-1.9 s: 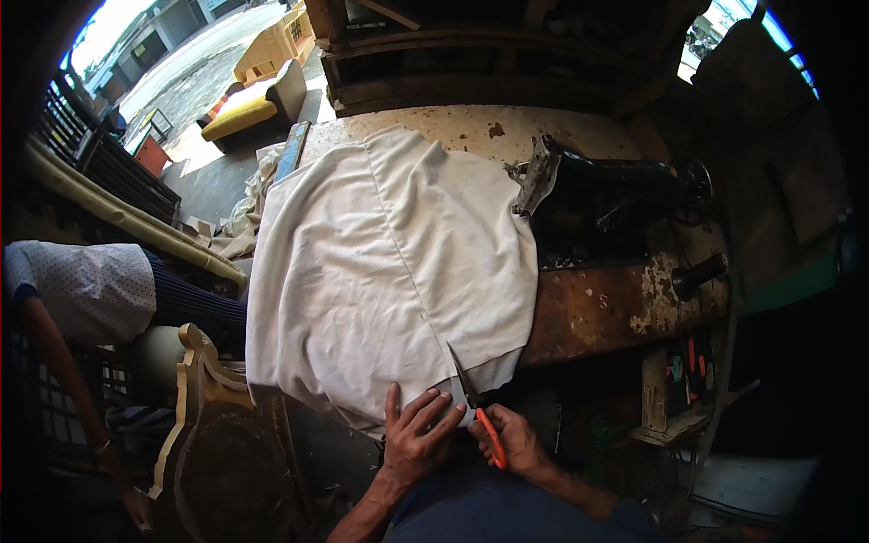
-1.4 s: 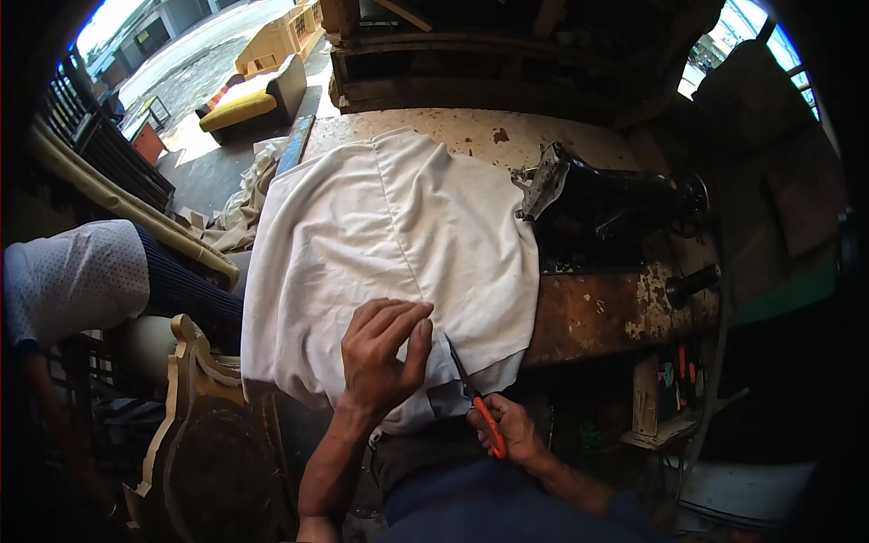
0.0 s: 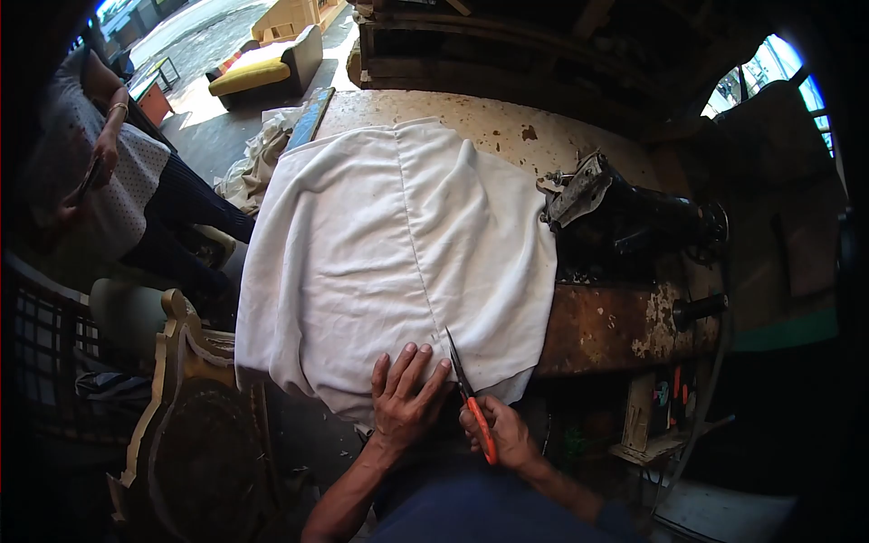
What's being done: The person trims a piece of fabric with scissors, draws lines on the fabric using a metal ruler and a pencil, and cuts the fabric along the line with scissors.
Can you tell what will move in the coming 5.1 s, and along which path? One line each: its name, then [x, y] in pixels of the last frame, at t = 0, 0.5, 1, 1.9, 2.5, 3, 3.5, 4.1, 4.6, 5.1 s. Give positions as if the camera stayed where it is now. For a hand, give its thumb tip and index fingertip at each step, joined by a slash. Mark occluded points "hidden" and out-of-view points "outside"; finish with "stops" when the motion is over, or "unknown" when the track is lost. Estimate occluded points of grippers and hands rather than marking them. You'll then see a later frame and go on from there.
orange-handled scissors: [470, 398] [467, 387] [457, 358] [448, 327] [451, 311] [448, 311] [449, 307] [440, 288] [434, 266] [427, 247]
white and grey sewn fabric: [399, 261] [393, 263] [384, 266] stops
left hand: [445, 383]/[445, 360] [442, 381]/[446, 363] [434, 382]/[446, 363] [446, 388]/[454, 370] [453, 387]/[464, 368] [455, 395]/[466, 378] [458, 405]/[472, 384] [461, 387]/[475, 377] [460, 396]/[474, 390] [456, 401]/[476, 396]
right hand: [457, 411]/[464, 413] [457, 395]/[462, 403] [452, 362]/[455, 391] [436, 330]/[458, 366] [442, 314]/[462, 348] [439, 312]/[453, 344] [442, 304]/[452, 337] [435, 280]/[444, 322] [428, 255]/[438, 300] [424, 235]/[430, 280]

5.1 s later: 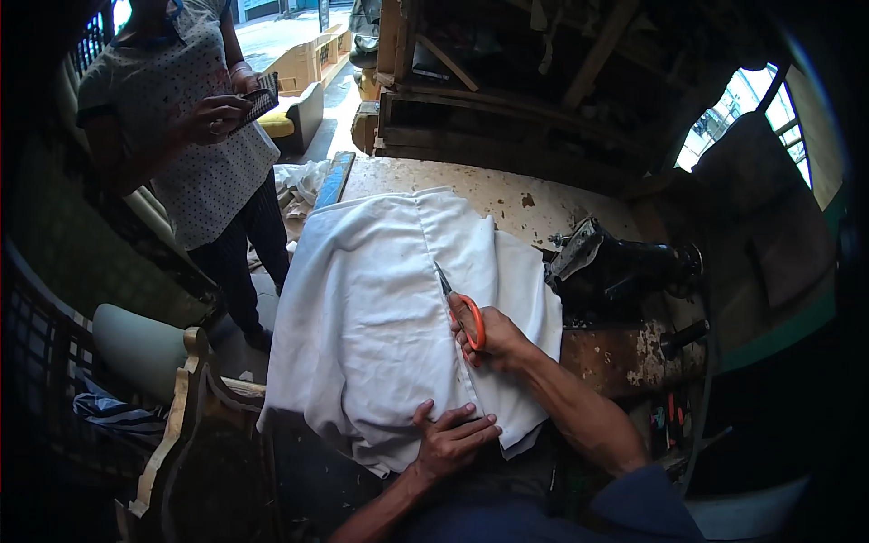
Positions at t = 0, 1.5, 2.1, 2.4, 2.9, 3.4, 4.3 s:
orange-handled scissors: [455, 300] [452, 274] [445, 261] [445, 254] [441, 241] [435, 230] [429, 214]
left hand: [479, 433]/[498, 426] [487, 423]/[496, 411] [482, 388]/[476, 353] [484, 389]/[477, 354] [485, 392]/[479, 359] stops
right hand: [454, 290]/[456, 328] [449, 251]/[449, 293] [443, 240]/[441, 279] [441, 234]/[442, 272] [431, 219]/[437, 256] [426, 206]/[435, 244] [415, 187]/[427, 217]

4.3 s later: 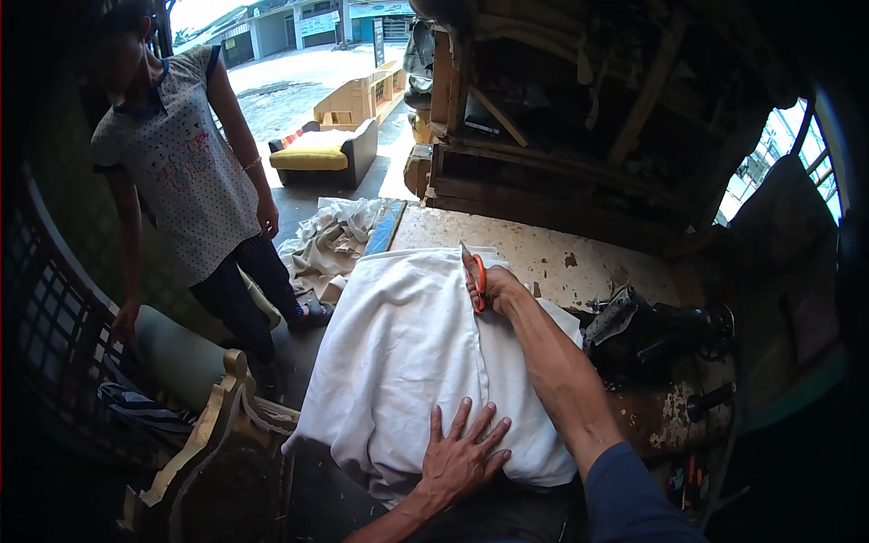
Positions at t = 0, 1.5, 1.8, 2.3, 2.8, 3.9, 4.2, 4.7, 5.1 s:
orange-handled scissors: [472, 271] [669, 427] [673, 435] stops
white and grey sewn fabric: [434, 367] [385, 366] [407, 359] [438, 301] [537, 222] [343, 208] [355, 276] [347, 262] [492, 86]
left hand: [506, 451]/[507, 419] [456, 250]/[449, 231] [517, 235]/[502, 227] unknown
right hand: [461, 244]/[470, 274] [649, 437]/[660, 426] [513, 431]/[537, 393] [654, 357]/[645, 344] unknown

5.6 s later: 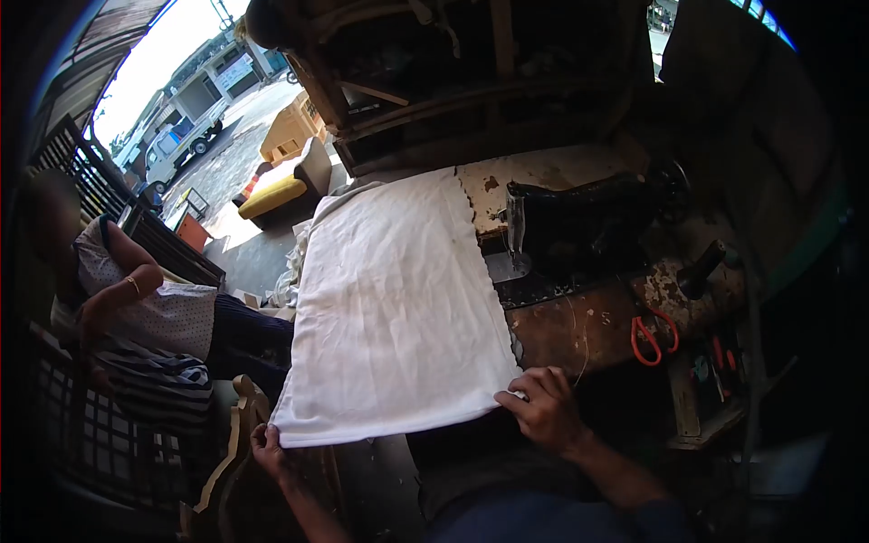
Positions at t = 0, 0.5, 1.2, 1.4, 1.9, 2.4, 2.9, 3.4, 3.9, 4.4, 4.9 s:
orange-handled scissors: [646, 320] [646, 322] [553, 463] [533, 472] [530, 470] [529, 467] [528, 462] [522, 462] [520, 460] [513, 446] [508, 433]
white and grey sewn fabric: [394, 312] [399, 305] [409, 324] [413, 324] [414, 319] [418, 316] [417, 316] [418, 316] [416, 316] [411, 317] [399, 311]
left hand: [268, 420]/[264, 419] [429, 433]/[425, 422] [512, 426]/[513, 420] [515, 425]/[515, 425] [516, 423]/[518, 425] [514, 424]/[520, 429] [510, 432]/[517, 438] [508, 439]/[512, 449] [508, 445]/[513, 454] [503, 451]/[511, 456] [497, 458]/[505, 452]
right hand: [514, 399]/[503, 392] [645, 343]/[656, 316] [542, 477]/[551, 460] [522, 489]/[539, 477] [517, 489]/[534, 472] [518, 484]/[531, 469] [515, 475]/[534, 464] [510, 478]/[530, 466] [507, 478]/[528, 464] [499, 461]/[519, 453] [494, 448]/[511, 449]

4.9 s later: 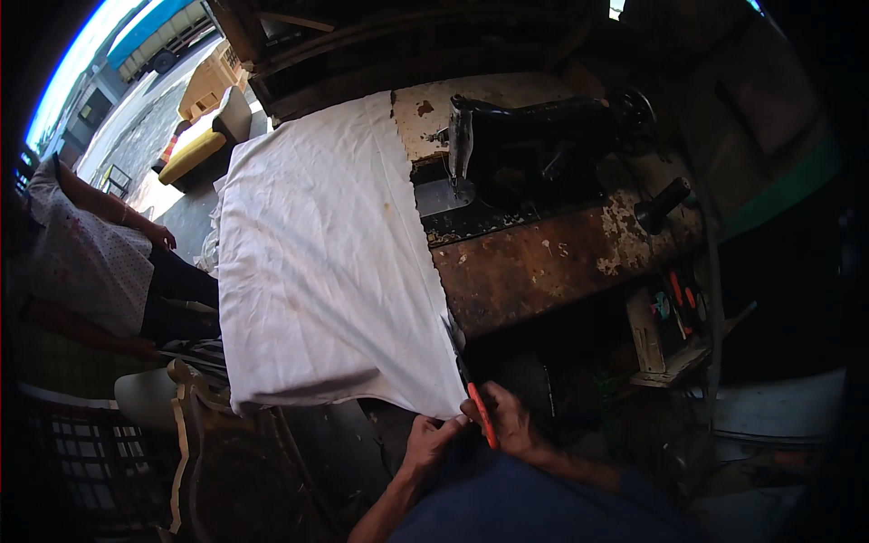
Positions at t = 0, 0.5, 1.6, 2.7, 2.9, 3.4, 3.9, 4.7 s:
orange-handled scissors: [470, 384] [465, 372] [450, 365] [428, 357] [426, 367] [439, 374] [418, 246] [443, 331]
white and grey sewn fabric: [330, 258] [326, 262] [325, 266] [320, 281] [319, 286] [317, 289] [286, 273] [356, 254]
left hand: [461, 413]/[468, 405] [460, 419]/[464, 402] [446, 447]/[452, 441] [420, 497]/[426, 482] [408, 504]/[416, 493] [383, 502]/[388, 489] [230, 310]/[215, 306] [243, 230]/[236, 218]
right hand: [458, 403]/[475, 401] [444, 384]/[461, 390] [429, 377]/[448, 391] [409, 366]/[421, 385] [407, 374]/[418, 393] [420, 385]/[433, 398] [394, 279]/[410, 238] [444, 353]/[462, 312]

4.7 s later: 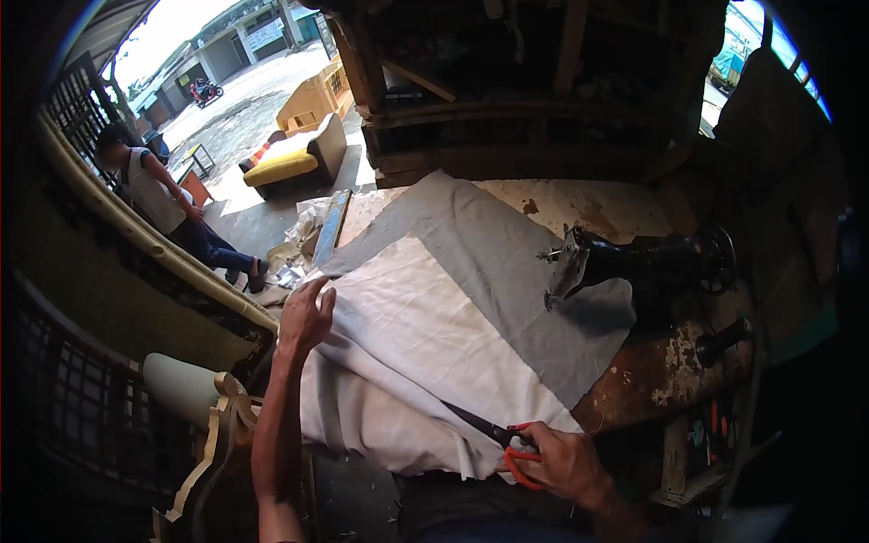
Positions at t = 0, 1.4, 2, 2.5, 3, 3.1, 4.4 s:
orange-handled scissors: [506, 438] [608, 347] [629, 339] stops
white and grey sewn fabric: [441, 346] [443, 323] stops
long metal ruler: hidden hidden [780, 352] [776, 371] [465, 315] [343, 327] [391, 355]
left hand: [335, 292]/[328, 275] [391, 245]/[380, 224] [337, 349]/[319, 327] [333, 369]/[319, 349] [349, 347]/[364, 313] [333, 297]/[367, 275] [393, 291]/[395, 274]
right hand: [504, 460]/[530, 428] [595, 370]/[616, 332] [705, 365]/[714, 352] [771, 406]/[778, 397] [509, 430]/[491, 432] [402, 394]/[394, 399] [508, 472]/[504, 465]

